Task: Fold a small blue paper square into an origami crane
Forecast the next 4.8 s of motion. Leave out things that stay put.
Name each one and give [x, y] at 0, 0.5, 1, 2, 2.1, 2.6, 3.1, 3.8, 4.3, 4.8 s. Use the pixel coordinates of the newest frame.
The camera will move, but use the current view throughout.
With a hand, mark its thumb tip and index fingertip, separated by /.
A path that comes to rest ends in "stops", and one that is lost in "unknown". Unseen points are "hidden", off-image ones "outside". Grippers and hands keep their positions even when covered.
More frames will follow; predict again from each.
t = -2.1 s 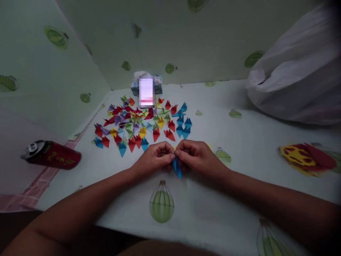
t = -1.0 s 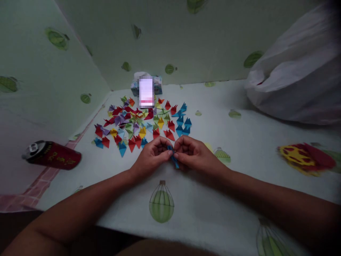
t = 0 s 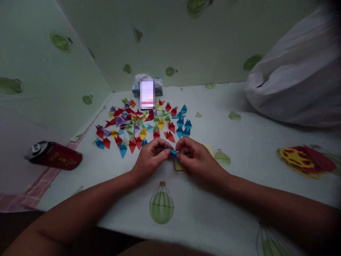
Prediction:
blue folded origami paper: [174, 153] [172, 148] [173, 156] [172, 157] [172, 157] [172, 158] stops
left hand: [172, 151]/[171, 149] [168, 146]/[162, 146] [176, 157]/[171, 152] [175, 150]/[172, 153] [175, 150]/[172, 153] [175, 150]/[171, 153] [177, 153]/[173, 155] stops
right hand: [175, 155]/[178, 153] [173, 152]/[178, 146] [173, 152]/[176, 151] [176, 148]/[175, 152] [175, 148]/[176, 152] [175, 148]/[175, 152] [175, 151]/[178, 154] stops

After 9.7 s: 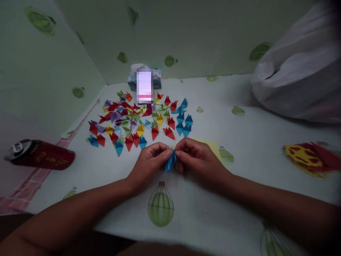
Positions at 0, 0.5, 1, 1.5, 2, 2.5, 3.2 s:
left hand: [174, 150]/[171, 156] [174, 150]/[171, 157] [175, 151]/[171, 157] [174, 150]/[171, 156] [177, 154]/[172, 156] [177, 157]/[173, 156] [174, 152]/[168, 152]

